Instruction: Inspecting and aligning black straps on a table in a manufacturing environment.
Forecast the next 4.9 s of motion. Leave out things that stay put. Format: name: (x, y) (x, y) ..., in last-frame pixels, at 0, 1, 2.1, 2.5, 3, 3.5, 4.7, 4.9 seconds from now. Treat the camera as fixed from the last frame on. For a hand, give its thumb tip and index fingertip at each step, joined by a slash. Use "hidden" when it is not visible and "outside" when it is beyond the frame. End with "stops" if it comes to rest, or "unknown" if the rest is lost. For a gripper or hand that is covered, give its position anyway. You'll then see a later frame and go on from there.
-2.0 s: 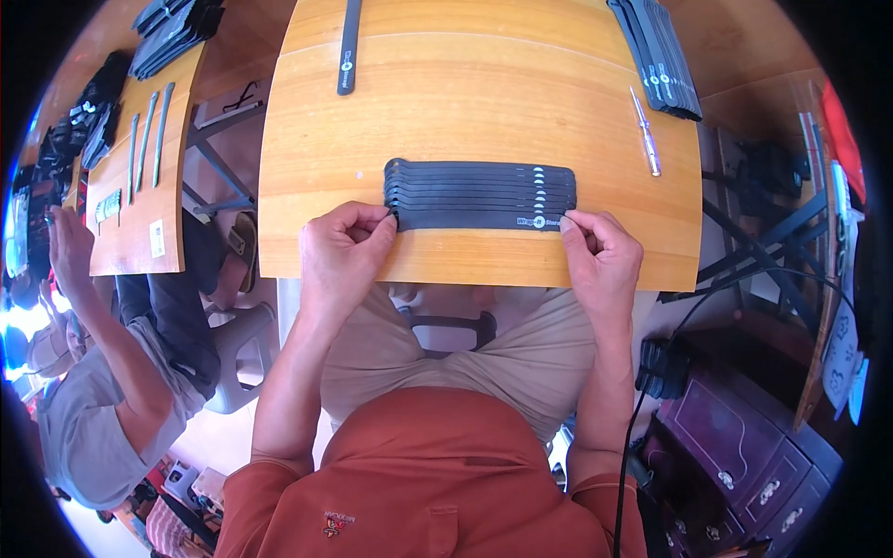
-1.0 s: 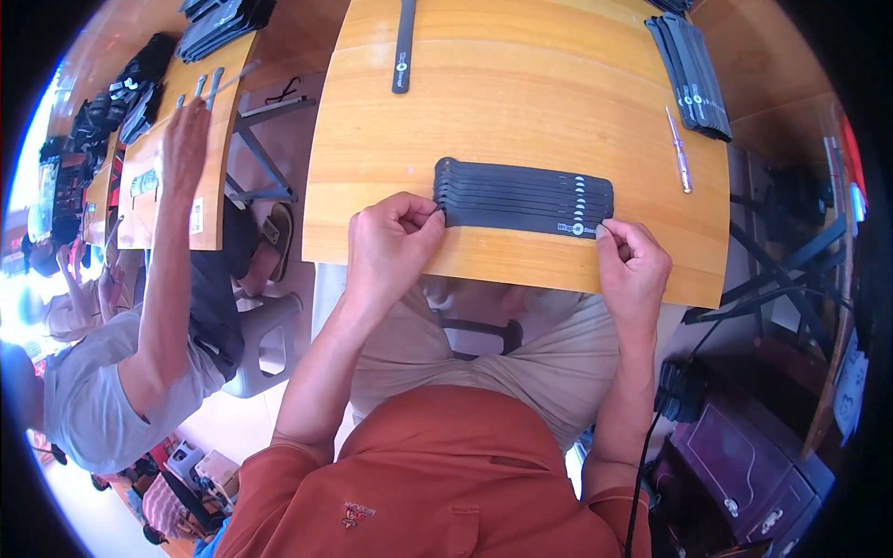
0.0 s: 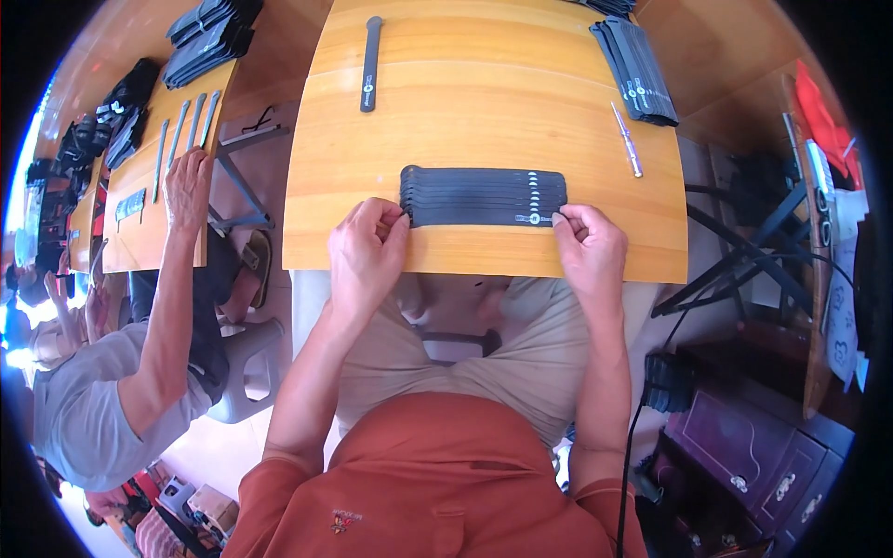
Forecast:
black strap with white logo: (370, 64) (370, 64) (338, 120) (316, 199) (319, 241) (321, 297) (477, 225) (479, 222)
left hand: (402, 221)/(395, 219) (438, 264)/(425, 210) (353, 166)/(346, 163) (337, 243)/(316, 235) (343, 271)/(310, 255) (352, 307)/(352, 306) (410, 230)/(409, 223) (410, 226)/(410, 224)
right hand: (559, 218)/(563, 213) (503, 253)/(526, 214) (518, 251)/(535, 217) (431, 305)/(434, 287) (377, 337)/(375, 312) (386, 336)/(372, 319) (563, 241)/(560, 227) (567, 235)/(563, 222)

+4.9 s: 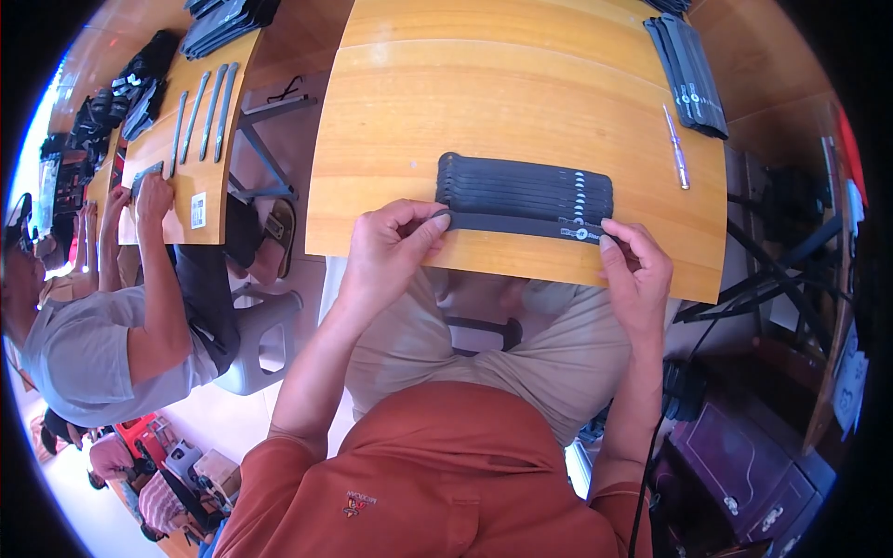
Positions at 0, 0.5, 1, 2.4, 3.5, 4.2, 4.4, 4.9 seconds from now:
right hand: (607, 242)/(604, 227) (604, 235)/(605, 222) (604, 235)/(606, 220) (600, 235)/(603, 222) (601, 237)/(602, 227) (592, 252)/(591, 245) (593, 257)/(589, 246) (584, 242)/(589, 234)

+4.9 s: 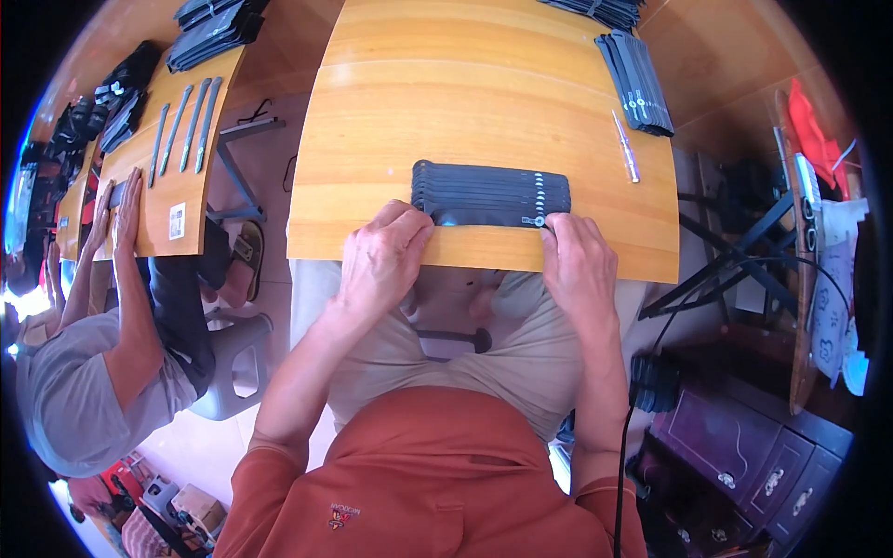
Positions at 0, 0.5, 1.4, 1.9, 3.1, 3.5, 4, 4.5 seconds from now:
black strap with white logo: (488, 218) (494, 217) (490, 210) (698, 241) (490, 287) (499, 241) (486, 223) (488, 224)
left hand: (425, 227)/(425, 224) (425, 215)/(420, 214) (426, 221)/(424, 219) (429, 223)/(428, 210) (441, 279)/(446, 274) (422, 231)/(422, 232) (411, 220)/(409, 224) (414, 221)/(412, 221)
right hand: (547, 236)/(551, 227) (431, 242)/(441, 223) (502, 215)/(504, 218) (714, 279)/(712, 275) (519, 311)/(512, 283) (560, 256)/(554, 239) (558, 231)/(558, 221) (561, 229)/(562, 221)

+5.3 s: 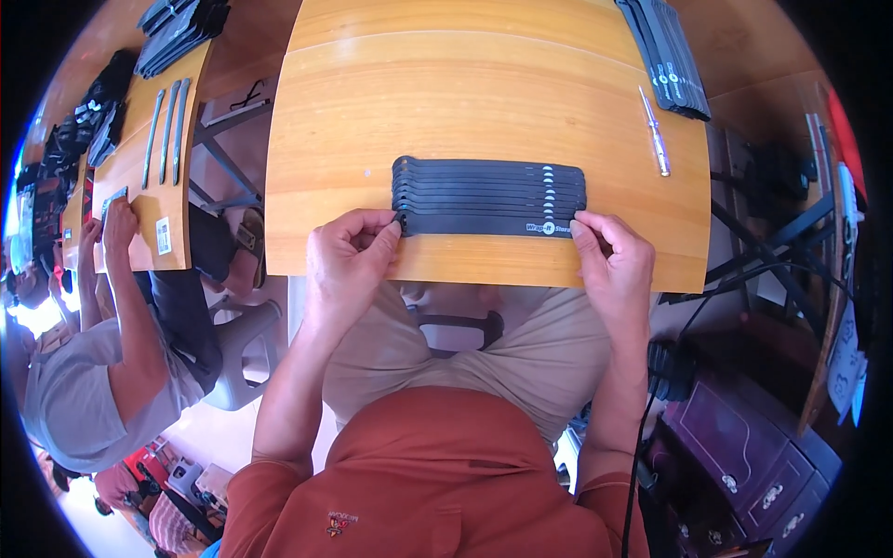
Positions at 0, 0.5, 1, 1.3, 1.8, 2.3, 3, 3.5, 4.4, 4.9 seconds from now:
left hand: (397, 225)/(396, 222) (398, 226)/(399, 224) (399, 227)/(400, 225) (396, 227)/(396, 225) (397, 226)/(397, 224) (397, 225)/(397, 223) (396, 224)/(392, 220) (397, 226)/(398, 206) (427, 277)/(424, 213) (422, 223)/(401, 190)
right hand: (576, 226)/(580, 219) (579, 223)/(583, 216) (580, 225)/(584, 218) (579, 224)/(583, 217) (578, 225)/(581, 216) (576, 224)/(580, 217) (576, 220)/(582, 213) (576, 219)/(578, 212) (528, 262)/(556, 211) (505, 246)/(532, 205)

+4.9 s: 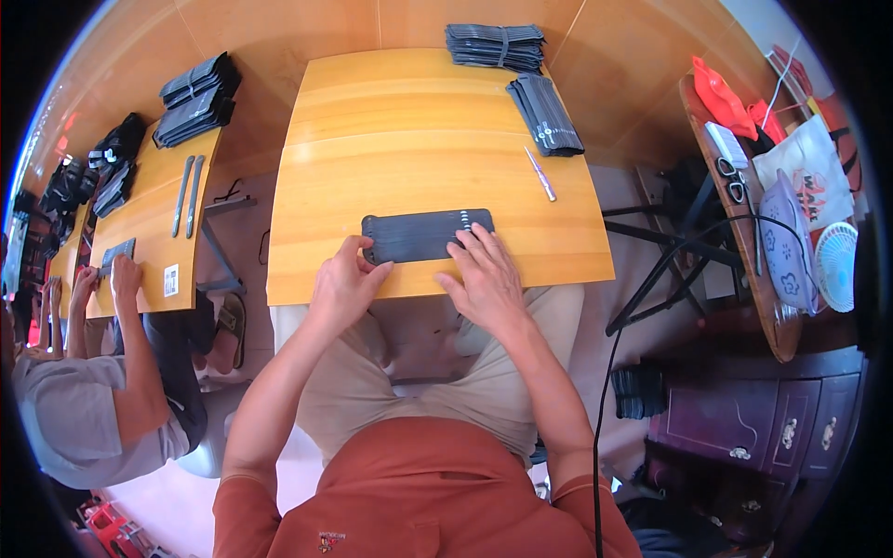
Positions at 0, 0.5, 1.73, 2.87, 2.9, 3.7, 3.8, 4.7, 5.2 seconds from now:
sheet of overlapping black straps: (427, 236) (426, 235) (428, 236) (544, 111) stops
left hand: (381, 264)/(365, 245) (375, 243)/(378, 238) (394, 222)/(407, 244) (464, 287)/(459, 269) stops
right hand: (443, 275)/(457, 243) (400, 264)/(407, 228) (432, 266)/(447, 207) (534, 114)/(551, 100) (533, 115)/(551, 101) (528, 117)/(543, 99) (528, 118)/(543, 100) (530, 131)/(545, 100) (530, 126)/(554, 99)

